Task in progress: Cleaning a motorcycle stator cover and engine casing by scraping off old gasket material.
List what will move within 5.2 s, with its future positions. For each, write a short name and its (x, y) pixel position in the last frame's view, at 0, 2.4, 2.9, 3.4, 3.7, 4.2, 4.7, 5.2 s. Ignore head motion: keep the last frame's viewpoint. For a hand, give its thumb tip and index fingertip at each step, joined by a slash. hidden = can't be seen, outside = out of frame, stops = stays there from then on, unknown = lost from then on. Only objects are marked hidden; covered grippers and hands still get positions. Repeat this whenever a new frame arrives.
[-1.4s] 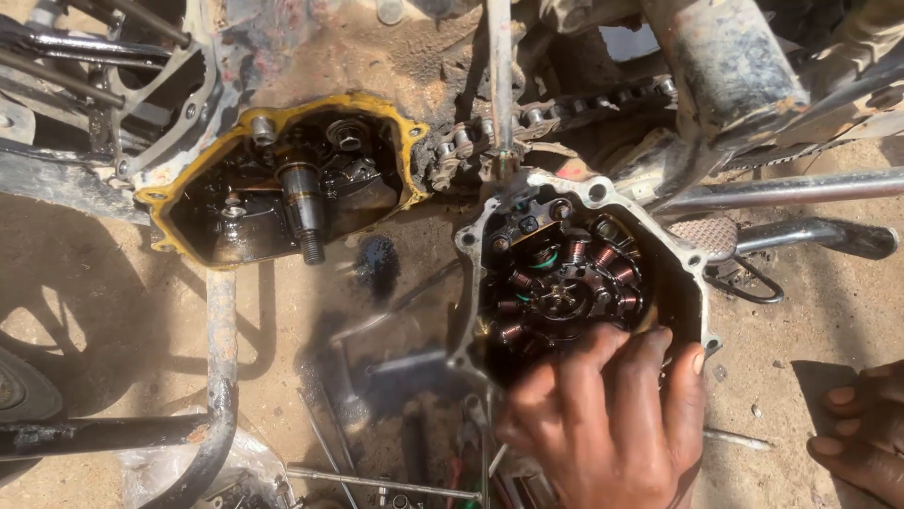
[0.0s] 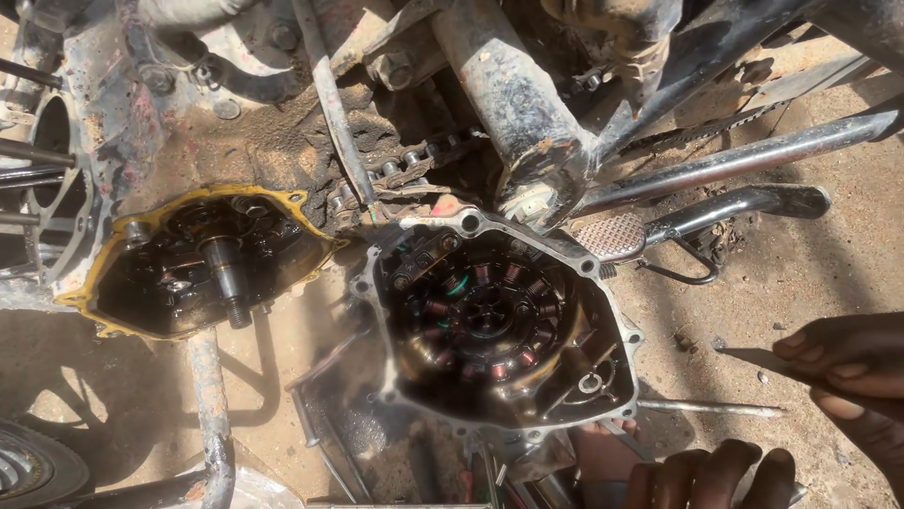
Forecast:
metal stator cover with copper coils: (492, 325) (469, 357) (502, 327) (512, 307) (494, 305) (497, 298) stops
wide hacksaw blade with worn orange paint: (798, 372) (660, 230) (876, 200) (764, 332) (745, 271) (716, 264) (706, 289) (703, 292)
left hand: (785, 490)/(746, 477) (490, 478)/(499, 460) (549, 395)/(460, 355) (534, 369)/(423, 351) (530, 365)/(436, 337) (521, 363)/(444, 337) (520, 362)/(426, 337) (519, 361)/(422, 339)
right hand: (829, 382)/(831, 354) (681, 294)/(642, 260) (781, 270)/(786, 258) (721, 338)/(690, 305) (709, 281)/(691, 256) (673, 281)/(662, 261) (685, 309)/(670, 280) (696, 313)/(668, 283)

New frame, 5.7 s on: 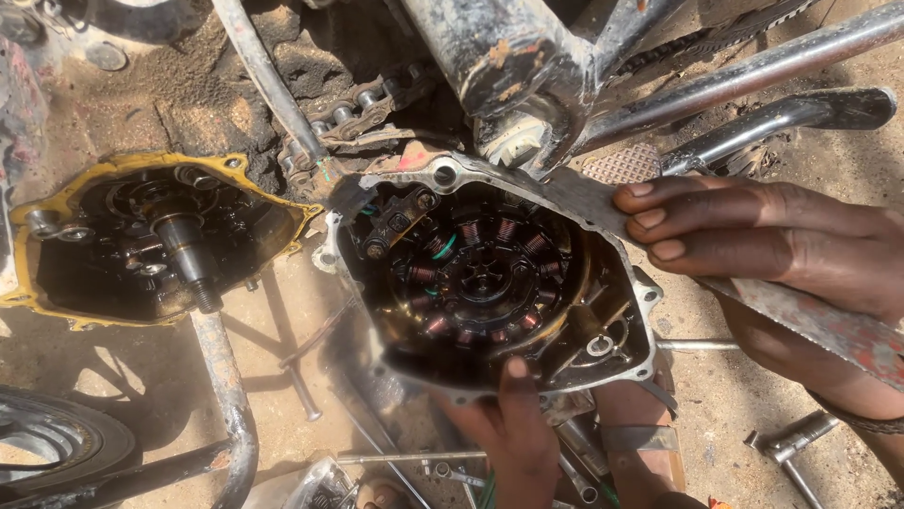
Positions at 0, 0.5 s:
wide hacksaw blade with worn orange paint: (742, 286) (756, 228)
right hand: (680, 294)/(657, 262) (726, 215)/(701, 185)

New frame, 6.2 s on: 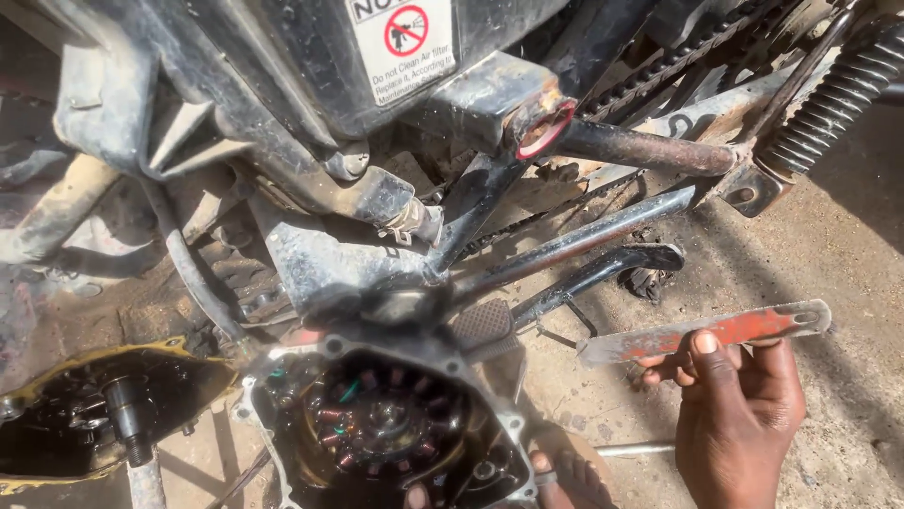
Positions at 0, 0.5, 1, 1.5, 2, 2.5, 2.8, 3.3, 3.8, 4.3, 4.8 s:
wide hacksaw blade with worn orange paint: (706, 334) (713, 367) (665, 442) (622, 463) (572, 486) (598, 451) (584, 443) (554, 508) outside (507, 499) (495, 497)
right hand: (699, 338)/(706, 323) (697, 353)/(721, 344) (663, 440)/(653, 412) (679, 478)/(659, 440) (548, 495)/(532, 450) (557, 440)/(545, 427) (539, 430)/(531, 416) (540, 508)/(517, 472) (526, 503)/(507, 468) (484, 497)/(467, 447) (477, 494)/(455, 445)

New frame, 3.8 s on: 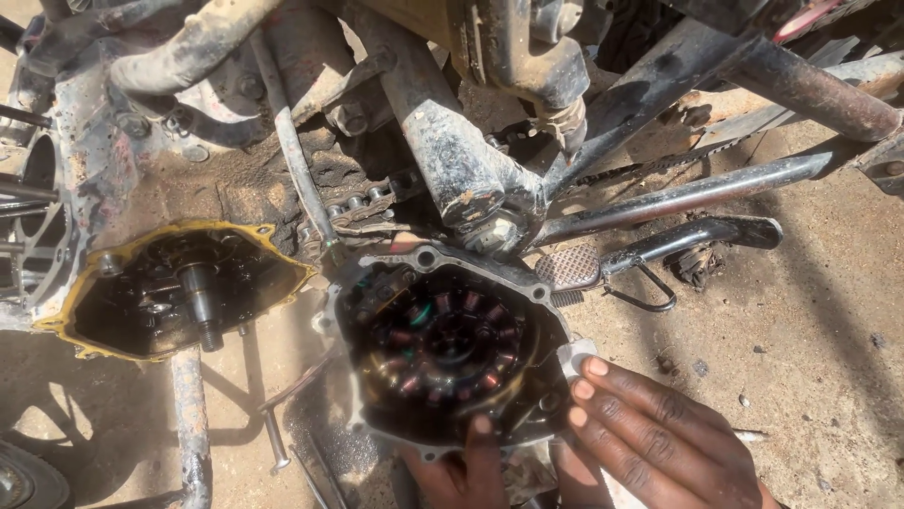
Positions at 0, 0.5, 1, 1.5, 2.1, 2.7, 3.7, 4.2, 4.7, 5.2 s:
metal stator cover with copper coils: (455, 353) (463, 349) (463, 350) (469, 355) (476, 353) (487, 349) (484, 360) (490, 351) (483, 350) (488, 345)
wide hacksaw blade with worn orange paint: (614, 467) (625, 440) (605, 435) (592, 439) (578, 399) (591, 440) (595, 439) (630, 441) (595, 418) (571, 396)
left hand: (481, 419)/(396, 383) (480, 423)/(393, 381) (482, 420)/(400, 383) (478, 433)/(396, 388) (492, 429)/(406, 394) (495, 427)/(423, 391) (484, 441)/(420, 390) (484, 412)/(428, 384) (488, 425)/(422, 382) (493, 431)/(414, 397)
right hand: (597, 454)/(582, 415) (598, 432)/(577, 380) (583, 428)/(560, 376) (571, 426)/(556, 378) (559, 316)/(557, 292) (574, 427)/(561, 376) (571, 394)/(567, 368) (599, 418)/(620, 393) (565, 391)/(546, 351) (526, 362)/(509, 325)

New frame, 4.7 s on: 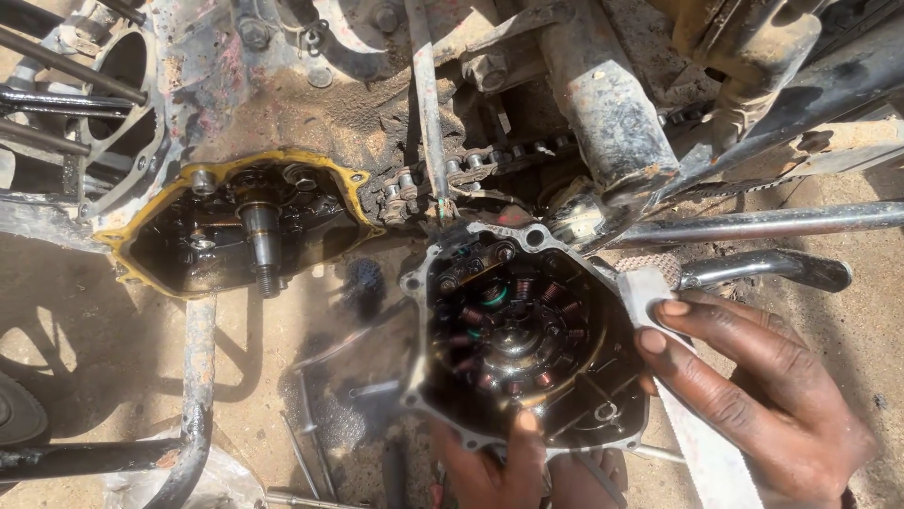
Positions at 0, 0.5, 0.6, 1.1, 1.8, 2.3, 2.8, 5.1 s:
wide hacksaw blade with worn orange paint: (692, 417) (679, 391) (679, 416) (663, 403) (625, 384) (571, 417) (524, 412) (707, 454)
left hand: (527, 417)/(458, 366) (524, 424)/(441, 380) (525, 425)/(449, 375) (520, 428)/(446, 372) (527, 405)/(441, 350) (522, 433)/(454, 368) (507, 431)/(423, 359) unknown
right hand: (654, 388)/(644, 345) (627, 352)/(614, 313) (631, 365)/(612, 328) (606, 340)/(600, 311) (560, 330)/(552, 292) (560, 354)/(541, 322) (536, 331)/(510, 323) (727, 442)/(704, 408)

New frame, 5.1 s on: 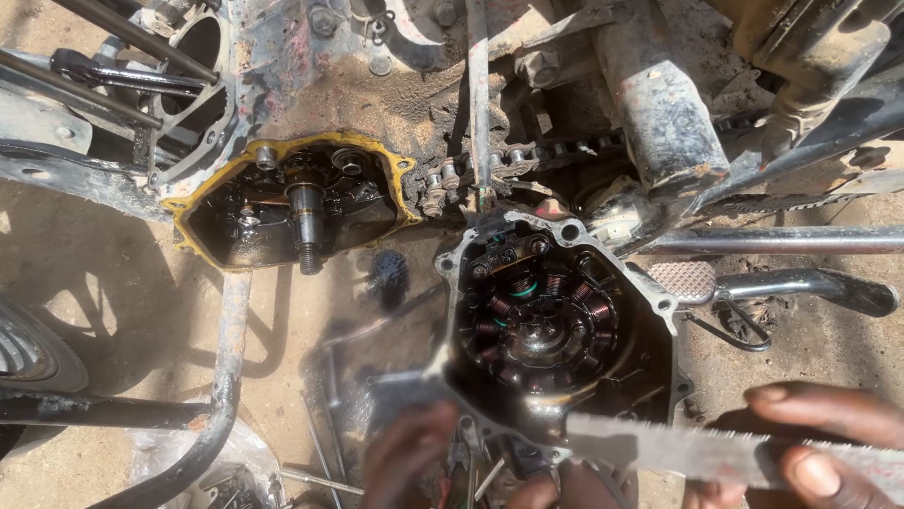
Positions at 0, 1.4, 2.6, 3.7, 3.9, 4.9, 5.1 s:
metal stator cover with copper coils: (558, 332) (549, 350) (541, 357) (539, 348) (540, 349) (544, 343) (535, 345)
wide hacksaw blade with worn orange paint: (742, 455) (720, 360) (727, 376) (715, 329) (701, 333) (709, 346) (705, 348)
right hand: (764, 445)/(740, 411) (714, 355)/(727, 342) (621, 299)/(627, 276) (625, 264)/(634, 264) (615, 262)/(620, 257) (633, 271)/(640, 268) (616, 276)/(623, 281)

